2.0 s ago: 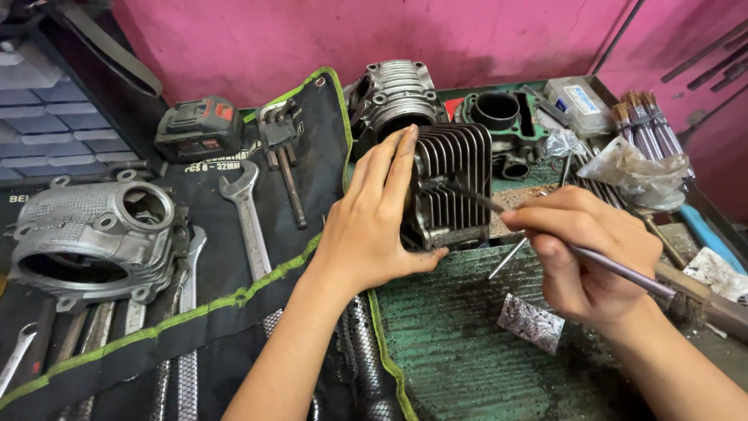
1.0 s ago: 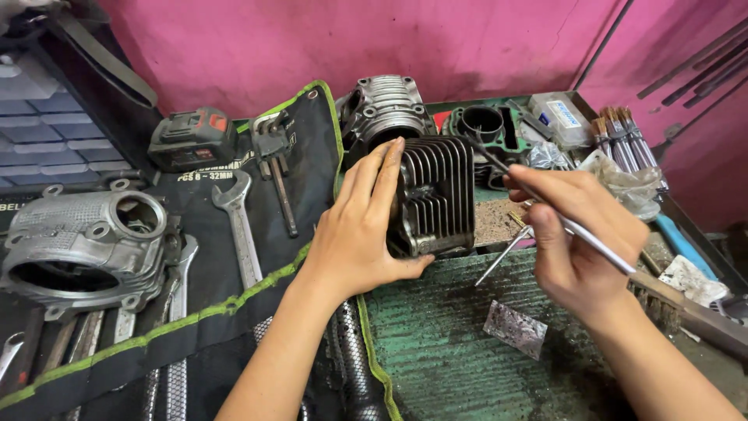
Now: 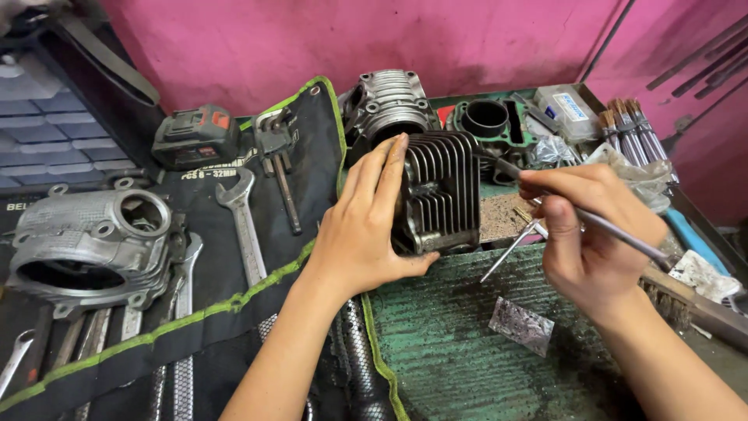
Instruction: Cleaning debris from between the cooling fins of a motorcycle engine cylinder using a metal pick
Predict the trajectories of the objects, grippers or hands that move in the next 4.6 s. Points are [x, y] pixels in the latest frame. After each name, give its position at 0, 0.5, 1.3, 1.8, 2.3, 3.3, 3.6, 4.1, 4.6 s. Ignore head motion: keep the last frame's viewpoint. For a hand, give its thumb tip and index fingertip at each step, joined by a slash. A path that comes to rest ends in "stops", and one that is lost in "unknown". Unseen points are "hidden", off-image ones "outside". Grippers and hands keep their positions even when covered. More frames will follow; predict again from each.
thin brush with metallic handle: [570, 207] [578, 224] [571, 214] [598, 213] [564, 210] [558, 229] [534, 243] [538, 251] [559, 237]
right hand: [559, 196]/[529, 174] [558, 207]/[528, 203] [552, 204]/[525, 219] [587, 207]/[548, 190] [554, 204]/[528, 178] [538, 220]/[510, 227] [514, 240]/[494, 244] [513, 245]/[492, 234] [539, 227]/[510, 228]

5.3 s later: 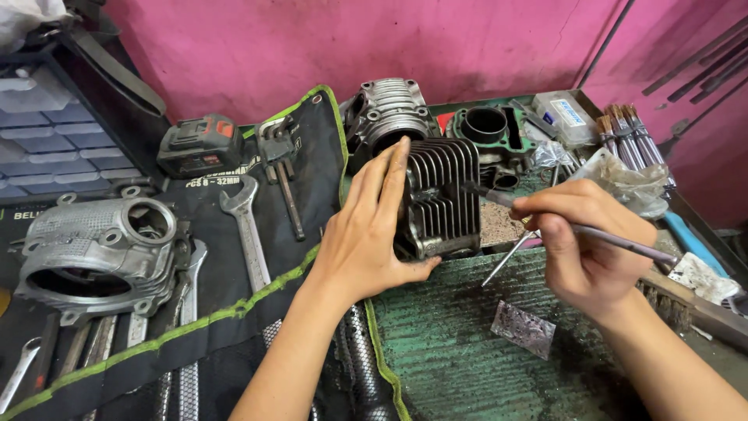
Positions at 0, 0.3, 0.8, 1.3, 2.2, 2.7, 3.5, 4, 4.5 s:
thin brush with metallic handle: [568, 226] [533, 228] [555, 226] [563, 246] [531, 237] [538, 266] [540, 262] [511, 243] [513, 240]
left hand: [437, 263]/[404, 144] [433, 259]/[414, 144] [429, 266]/[406, 141] [428, 265]/[408, 141] [448, 268]/[411, 139] [436, 264]/[415, 153] [433, 270]/[413, 153] [426, 275]/[410, 149] [421, 278]/[413, 150]
right hand: [552, 215]/[524, 204] [516, 227]/[496, 214] [534, 212]/[510, 204] [530, 236]/[502, 232] [513, 235]/[489, 223] [505, 260]/[484, 249] [512, 256]/[494, 252] [496, 242]/[480, 229] [500, 237]/[486, 231]

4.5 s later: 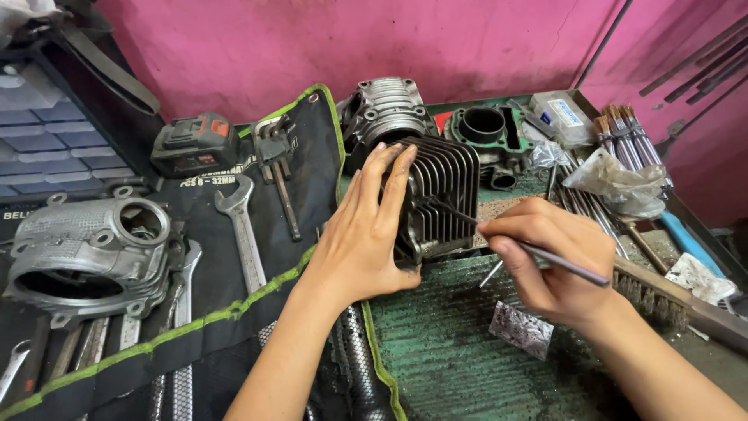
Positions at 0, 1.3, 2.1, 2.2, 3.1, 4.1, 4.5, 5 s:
thin brush with metallic handle: [512, 241] [560, 251] [557, 241] [541, 224] [562, 230] [531, 226] [544, 231] [550, 237]
left hand: [419, 279]/[411, 150] [419, 264]/[405, 145] [432, 267]/[410, 150] [433, 267]/[411, 149] [433, 267]/[413, 151] [444, 250]/[410, 146] [448, 243]/[390, 142] [430, 249]/[395, 151]
right hand: [499, 238]/[484, 232] [533, 240]/[504, 230] [537, 231]/[505, 216] [530, 222]/[503, 199] [548, 217]/[517, 215] [515, 223]/[493, 205] [527, 224]/[501, 206] [528, 228]/[499, 216]

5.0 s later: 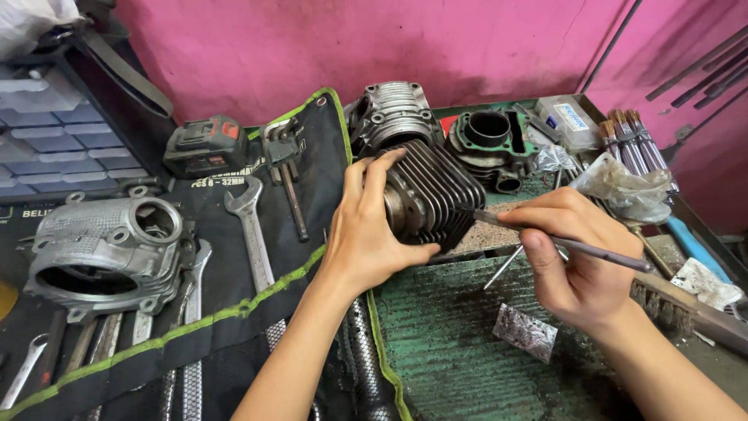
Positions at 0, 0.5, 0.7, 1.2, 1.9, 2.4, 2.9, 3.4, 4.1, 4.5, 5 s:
thin brush with metallic handle: [554, 239] [568, 233] [562, 232] [566, 237] [518, 249] [540, 252] [543, 234] [559, 243] [545, 255] [550, 258] [533, 245]
left hand: [435, 250]/[402, 153] [421, 255]/[399, 161] [434, 255]/[392, 168] [432, 260]/[398, 151] [430, 260]/[393, 147] stops
right hand: [532, 230]/[504, 218] [547, 222]/[523, 209] [542, 223]/[517, 210] [543, 227]/[519, 211] [497, 245]/[477, 235] [516, 245]/[490, 233] [524, 224]/[500, 215] [534, 232]/[511, 232] [517, 247]/[495, 251] [525, 252]/[503, 255] [521, 243]/[490, 230]

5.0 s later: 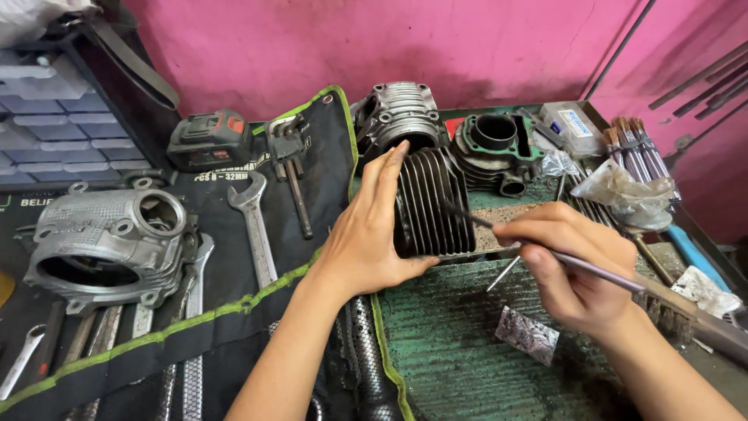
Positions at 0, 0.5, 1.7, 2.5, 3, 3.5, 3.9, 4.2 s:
thin brush with metallic handle: [542, 248] [535, 251] [561, 250] [559, 251] [554, 241] [536, 244] stops
right hand: [531, 246]/[499, 232] [522, 252]/[493, 239] [546, 242]/[511, 240] [545, 246]/[513, 242] [544, 238]/[509, 221] [527, 246]/[497, 224] [520, 251]/[490, 233] [523, 253]/[493, 230]

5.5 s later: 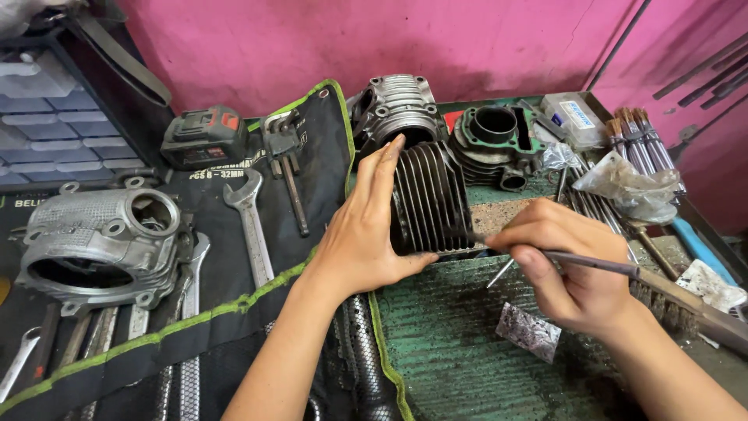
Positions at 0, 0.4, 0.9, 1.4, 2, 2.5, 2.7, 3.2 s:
thin brush with metallic handle: [542, 253] [551, 249] [570, 257] [556, 235] [568, 252] [571, 242] [562, 235] [532, 230]
right hand: [521, 252]/[492, 245] [524, 241]/[499, 238] [541, 248]/[510, 246] [543, 232]/[511, 212] [549, 246]/[516, 249] [551, 236]/[517, 233] [544, 229]/[511, 216] [513, 232]/[500, 213]

